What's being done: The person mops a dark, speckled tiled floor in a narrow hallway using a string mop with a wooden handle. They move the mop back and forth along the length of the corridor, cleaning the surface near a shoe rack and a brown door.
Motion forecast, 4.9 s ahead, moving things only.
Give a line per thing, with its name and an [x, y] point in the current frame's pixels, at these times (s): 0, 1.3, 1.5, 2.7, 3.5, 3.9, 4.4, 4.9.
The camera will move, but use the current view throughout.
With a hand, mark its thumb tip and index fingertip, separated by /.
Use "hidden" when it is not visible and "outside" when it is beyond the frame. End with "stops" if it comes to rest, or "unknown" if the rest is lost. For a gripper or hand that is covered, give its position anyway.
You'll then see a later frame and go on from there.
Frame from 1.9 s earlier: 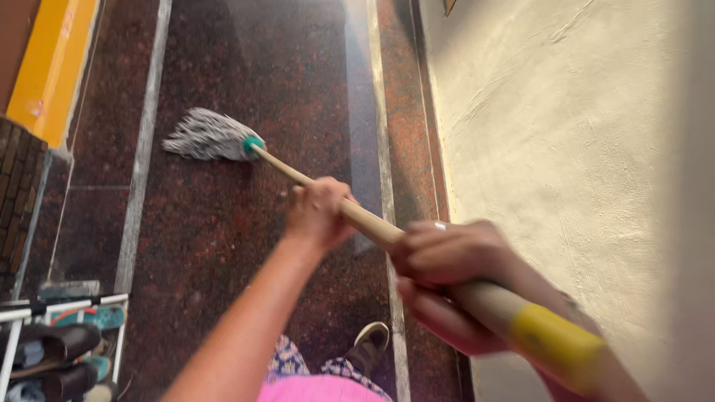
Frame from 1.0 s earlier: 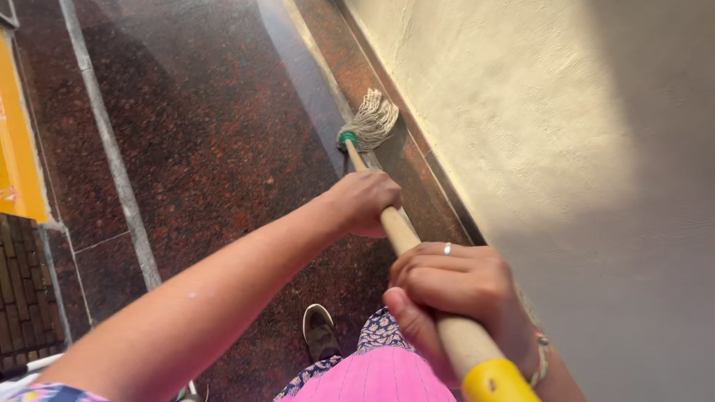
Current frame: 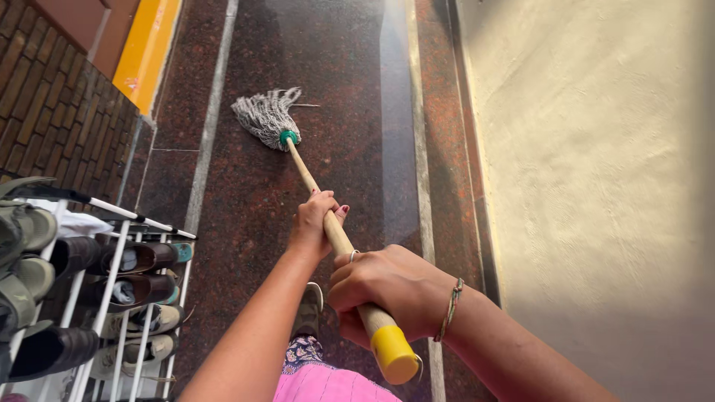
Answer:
string mop with wooden handle: [312, 185] [408, 211] [312, 215] [526, 252] [394, 246] [307, 290] [380, 312] [586, 351]
left hand: [349, 205]/[340, 209] [416, 256]/[408, 252] [340, 245]/[328, 245] [530, 289]/[510, 284] [405, 279]/[406, 269] [360, 290]/[342, 291] [413, 280]/[399, 289] [596, 369]/[576, 361]
right hand: [365, 337]/[373, 318] [441, 376]/[464, 398] [329, 382]/[361, 391] outside outside outside outside outside

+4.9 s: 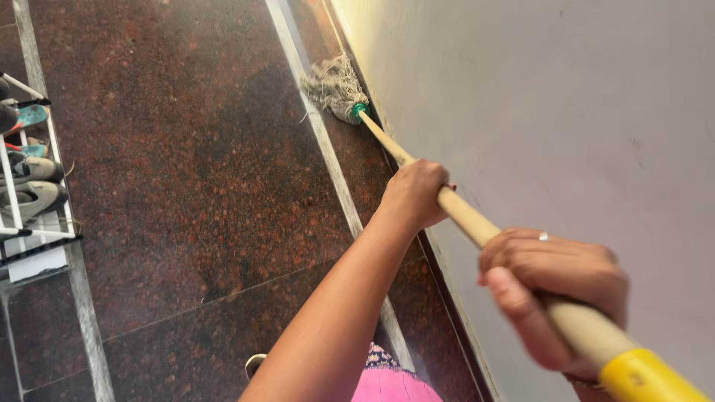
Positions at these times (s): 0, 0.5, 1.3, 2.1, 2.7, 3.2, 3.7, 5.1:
string mop with wooden handle: [402, 157] [376, 165] [219, 228] [443, 231] [347, 243] [93, 303] [122, 209] [125, 80]
left hand: [454, 194]/[439, 196] [415, 204]/[412, 193] [264, 229]/[268, 232] [465, 271]/[455, 265] [374, 279]/[370, 272] [190, 293]/[180, 298] [202, 217]/[195, 227] [163, 145]/[157, 142]
right hand: [496, 273]/[513, 300] [522, 234]/[502, 252] outside/[303, 395] outside outside outside [168, 341]/[184, 321] [83, 164]/[106, 160]

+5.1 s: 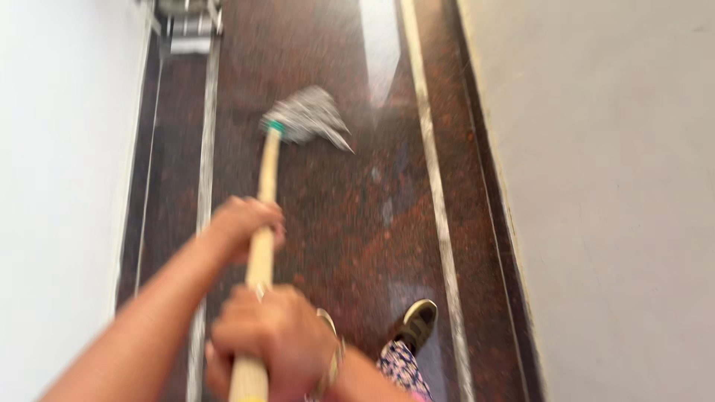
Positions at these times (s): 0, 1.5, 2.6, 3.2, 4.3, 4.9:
string mop with wooden handle: [267, 191] [476, 310] [121, 267] [265, 287] [519, 376] [201, 353]
left hand: [278, 240]/[273, 236] [501, 330]/[485, 321] [150, 275]/[158, 274] [338, 320]/[332, 303] outside [275, 340]/[261, 336]
right hand: [219, 354]/[247, 356] outside outside outside outside outside

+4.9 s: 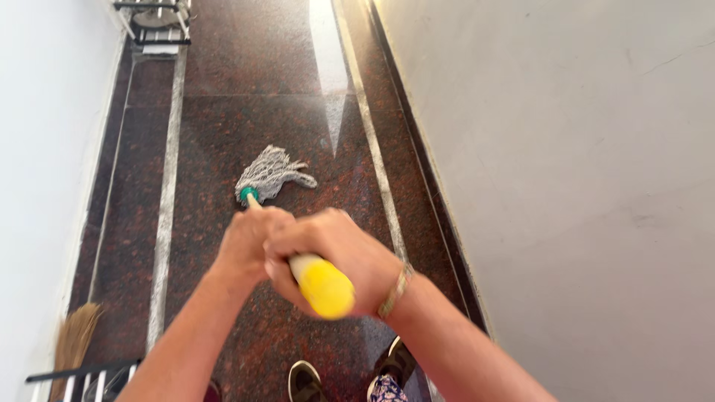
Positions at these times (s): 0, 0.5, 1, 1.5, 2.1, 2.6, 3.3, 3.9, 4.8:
string mop with wooden handle: [255, 207] [298, 226] [420, 199] [472, 193] [346, 197] [206, 226] [235, 235] [419, 212] [364, 222]
left hand: [296, 242]/[284, 241] [345, 253]/[343, 242] [446, 248]/[450, 239] [501, 249]/[480, 243] [381, 243]/[371, 241] [246, 269]/[239, 261] [277, 260]/[275, 267] [461, 249]/[446, 252] [413, 260]/[403, 255]
right hand: [275, 279]/[292, 279] [329, 316]/[350, 304] [457, 296]/[482, 294] [532, 260]/[541, 282] [399, 269]/[407, 272] [232, 294]/[249, 298] [275, 305]/[277, 305] [458, 286]/[471, 297] [440, 259]/[444, 283]

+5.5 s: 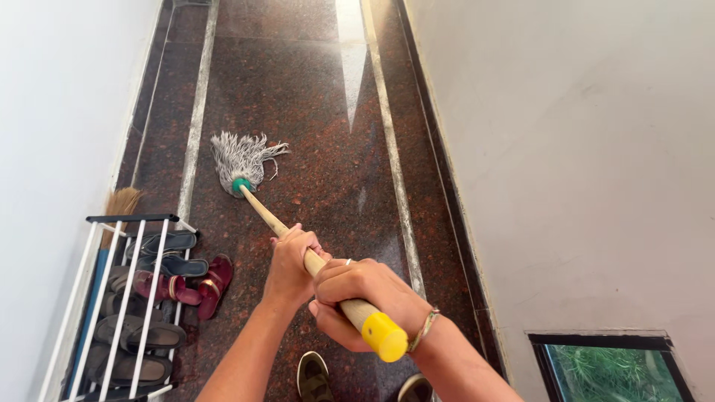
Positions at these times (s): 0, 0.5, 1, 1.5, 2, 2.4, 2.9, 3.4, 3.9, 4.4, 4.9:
string mop with wooden handle: [278, 228] [390, 219] [451, 228] [395, 249] [299, 254] [251, 247] [473, 285] [540, 322] [456, 363] [282, 321] [344, 261]
left hand: [328, 250]/[316, 255] [441, 257]/[419, 255] [480, 280]/[464, 270] [445, 301]/[426, 286] [342, 292]/[327, 292] [310, 257]/[292, 269] [483, 312]/[460, 313] [531, 343]/[511, 333] outside/[474, 397] [352, 348]/[336, 339] [429, 263]/[404, 281]
right hand: [318, 312]/[351, 312] [452, 300]/[491, 314] [516, 307]/[534, 330] [493, 317]/[481, 326] [339, 360]/[359, 373] [283, 378]/[316, 381] outside outside outside outside [459, 323]/[473, 343]

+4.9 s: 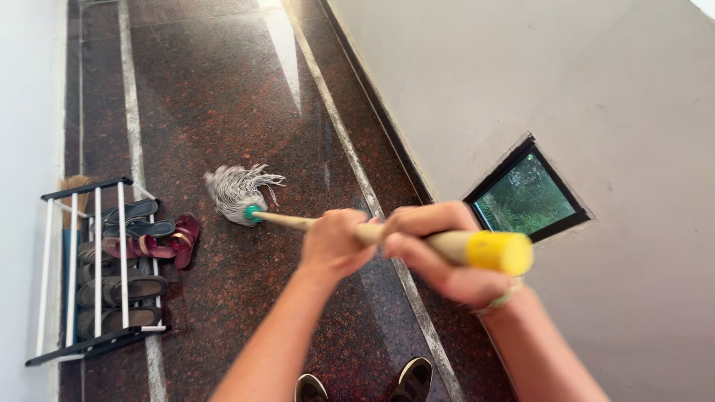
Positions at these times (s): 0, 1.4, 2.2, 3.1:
string mop with wooden handle: [304, 224] [399, 203] [315, 206] [448, 256]
left hand: [379, 222]/[362, 241] [464, 232]/[452, 221] [361, 227]/[348, 234] [499, 294]/[472, 292]
right hand: [390, 246]/[401, 259] [520, 221]/[533, 236] [361, 256]/[398, 270] [552, 344]/[566, 372]

